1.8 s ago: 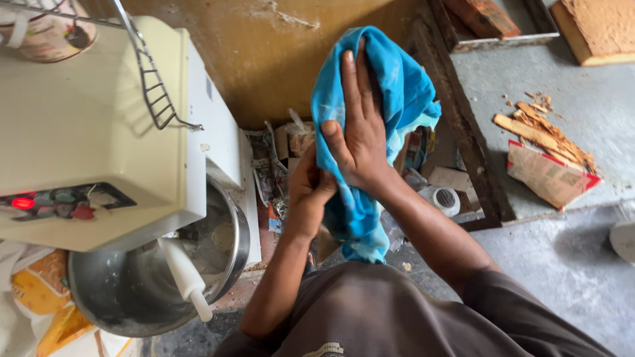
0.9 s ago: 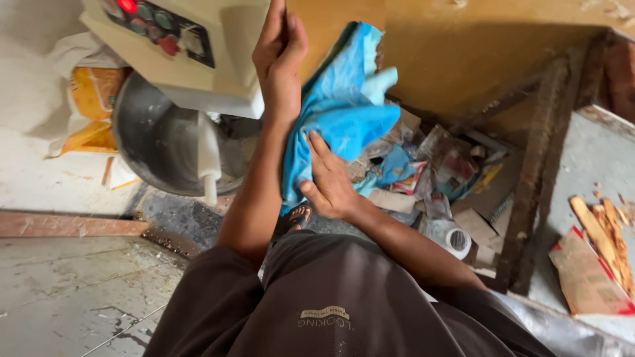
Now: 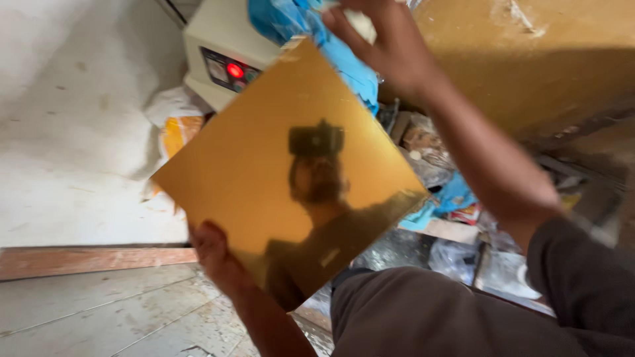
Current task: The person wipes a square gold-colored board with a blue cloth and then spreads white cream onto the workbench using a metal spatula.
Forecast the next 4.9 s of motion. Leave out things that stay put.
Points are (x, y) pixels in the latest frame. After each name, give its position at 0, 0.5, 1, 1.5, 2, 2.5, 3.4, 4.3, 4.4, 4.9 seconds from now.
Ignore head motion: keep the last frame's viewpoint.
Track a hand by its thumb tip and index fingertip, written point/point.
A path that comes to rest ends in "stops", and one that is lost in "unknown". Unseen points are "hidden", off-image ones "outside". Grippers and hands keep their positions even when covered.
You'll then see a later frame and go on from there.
blue cloth: (316, 38) (448, 75) hidden hidden hidden hidden hidden hidden hidden hidden
square gold board: (290, 174) (557, 237) outside outside outside stops
left hand: (225, 231)/(205, 214) (516, 197)/(512, 170) outside outside outside outside outside outside outside outside
right hand: (353, 51)/(352, 19) outside outside outside outside outside outside outside outside outside

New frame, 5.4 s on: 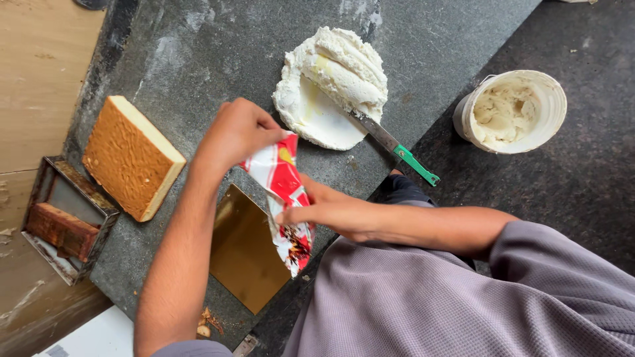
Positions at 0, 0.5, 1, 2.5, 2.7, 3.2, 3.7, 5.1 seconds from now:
red and white plastic packet: (284, 196) (309, 188) (310, 168) (309, 132) (313, 126) (293, 106) (280, 153) (192, 118)
left hand: (284, 134)/(278, 128) (310, 116)/(304, 108) (306, 101)/(300, 95) (313, 68)/(308, 62) (327, 69)/(321, 65) (286, 48)/(283, 47) (278, 92)/(275, 88) (146, 135)/(140, 132)
right hand: (284, 220)/(274, 175) (307, 212)/(294, 165) (310, 194)/(298, 150) (311, 150)/(303, 125) (315, 143)/(309, 119) (287, 123)/(285, 106) (279, 166)/(269, 141) (344, 135)/(343, 103)

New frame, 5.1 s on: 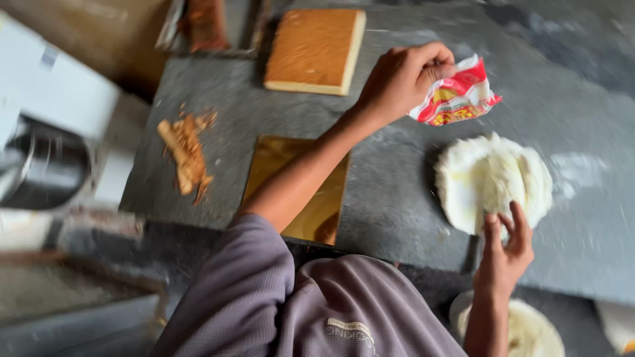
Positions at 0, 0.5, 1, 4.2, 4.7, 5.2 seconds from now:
square gold board: (298, 193) (298, 193) (298, 193) (298, 193) (298, 193) (307, 184)
red and white plastic packet: (456, 94) (204, 102) (223, 113) hidden (169, 105) (169, 105)
left hand: (448, 69)/(445, 63) (197, 85)/(196, 82) (218, 89)/(220, 85) unknown
right hand: (488, 218)/(511, 203) (371, 174)/(387, 153) (279, 153)/(309, 111) (313, 173)/(346, 142) (321, 182)/(350, 142) (454, 250)/(519, 243)

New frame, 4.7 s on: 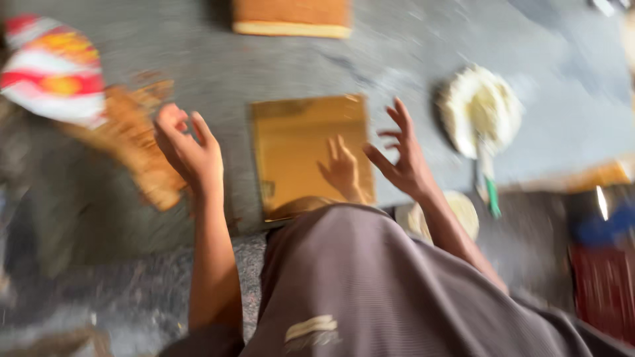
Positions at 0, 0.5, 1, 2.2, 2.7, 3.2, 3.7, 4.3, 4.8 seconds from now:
square gold board: (312, 157) (311, 156) (304, 157) (339, 135) (363, 143) (324, 87) (354, 152) (309, 158) (267, 164)
left hand: (200, 121)/(177, 110) (290, 150)/(268, 123) (349, 173)/(323, 150) (278, 168)/(281, 183) (292, 165)/(291, 169) (286, 137)/(283, 137) (325, 172)/(318, 177) (341, 153)/(341, 133) (398, 188)/(388, 165)
right hand: (371, 151)/(403, 102) (486, 178)/(531, 159) (435, 174)/(454, 152) (405, 18)/outside (265, 38)/outside (349, 80)/(377, 36) (299, 109)/(292, 71) (369, 186)/(359, 131) (485, 184)/(492, 165)

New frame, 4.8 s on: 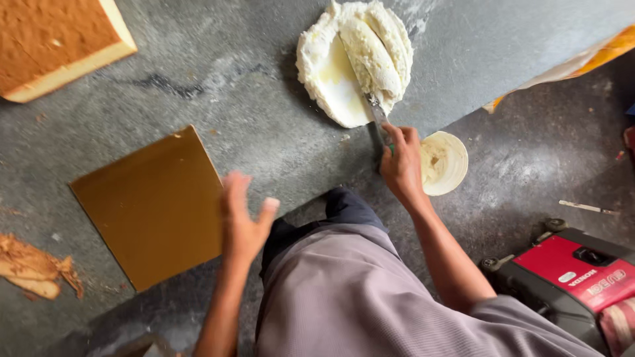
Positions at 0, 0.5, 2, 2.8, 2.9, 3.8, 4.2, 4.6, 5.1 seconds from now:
metal spatula with green handle: (381, 124) (375, 142) (388, 119) (395, 98) (415, 79) (355, 115) (366, 124) (426, 104) (407, 109)
left hand: (266, 204)/(244, 183) (258, 188)/(231, 175) (247, 182)/(226, 179) (244, 189)/(225, 185) (246, 188)/(227, 183) stops
right hand: (388, 156)/(389, 130) (369, 138)/(370, 131) (381, 120)/(377, 110) (388, 99)/(385, 96) (398, 93)/(397, 88) (367, 117)/(360, 112) (371, 130)/(371, 121) (420, 97)/(420, 94) (397, 114)/(398, 112)

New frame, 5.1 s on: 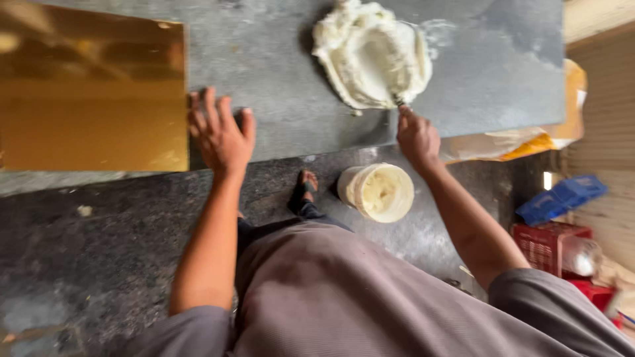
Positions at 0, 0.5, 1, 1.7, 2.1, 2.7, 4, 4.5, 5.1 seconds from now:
metal spatula with green handle: (402, 107) (378, 114) (398, 121) (383, 126) (384, 94) (394, 136) (407, 95) (404, 51) (479, 81)
right hand: (394, 108)/(394, 108) (384, 115)/(384, 111) (403, 102)/(400, 93) (384, 123)/(382, 112) (396, 117)/(387, 90) (386, 154)/(392, 131) (421, 101)/(407, 87) (411, 56)/(403, 38) (510, 88)/(497, 88)

